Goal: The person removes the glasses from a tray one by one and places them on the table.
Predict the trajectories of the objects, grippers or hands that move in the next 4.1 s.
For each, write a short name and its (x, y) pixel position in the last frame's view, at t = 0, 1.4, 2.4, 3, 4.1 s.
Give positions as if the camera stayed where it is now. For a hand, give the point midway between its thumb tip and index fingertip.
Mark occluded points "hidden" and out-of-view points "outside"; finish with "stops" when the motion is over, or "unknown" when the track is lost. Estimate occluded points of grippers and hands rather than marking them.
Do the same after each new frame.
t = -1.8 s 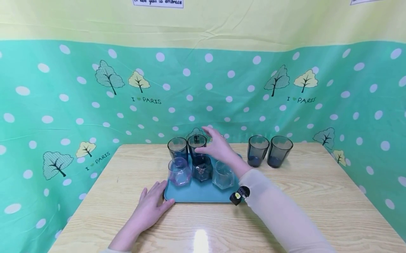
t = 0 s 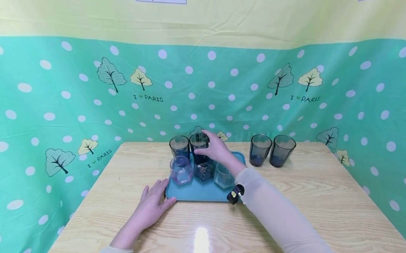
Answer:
tall dark blue-gray glass: hidden (200, 145) (203, 141) (210, 135) (231, 136)

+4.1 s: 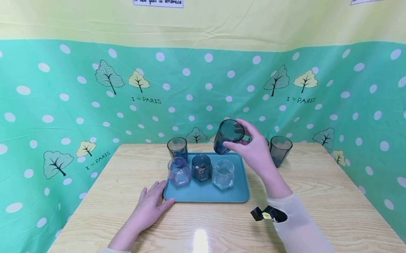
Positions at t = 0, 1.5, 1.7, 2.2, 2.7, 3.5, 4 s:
tall dark blue-gray glass: (228, 136) (270, 132) (275, 132) (287, 132) (297, 132) (313, 134) (315, 138)
right hand: (229, 130) (274, 123) (280, 122) (291, 121) (303, 121) (320, 121) (322, 127)

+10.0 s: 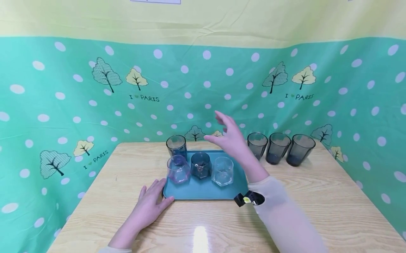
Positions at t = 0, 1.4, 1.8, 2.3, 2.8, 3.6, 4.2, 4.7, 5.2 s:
tall dark blue-gray glass: (178, 148) (178, 148) (178, 148) (177, 147) (177, 148) (179, 148) (179, 148) (179, 144) (181, 140)
right hand: (208, 122) (174, 138) (172, 139) (172, 141) (172, 142) (174, 143) (174, 143) (174, 139) (176, 133)

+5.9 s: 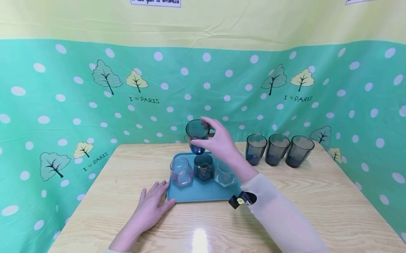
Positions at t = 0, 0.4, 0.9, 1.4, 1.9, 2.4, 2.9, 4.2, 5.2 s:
tall dark blue-gray glass: (198, 136) (209, 136) (223, 137) (241, 139) (256, 138) (274, 139) (291, 141) (325, 145) (330, 148)
right hand: (193, 128) (206, 127) (221, 129) (240, 130) (256, 128) (275, 129) (292, 130) (331, 132) (337, 136)

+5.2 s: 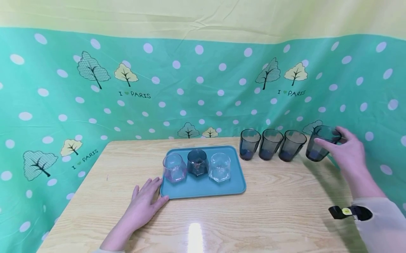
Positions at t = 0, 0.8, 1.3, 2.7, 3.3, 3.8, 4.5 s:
right hand: (330, 131) (327, 133) (325, 134) (324, 135) (327, 126) (313, 118) (282, 118)

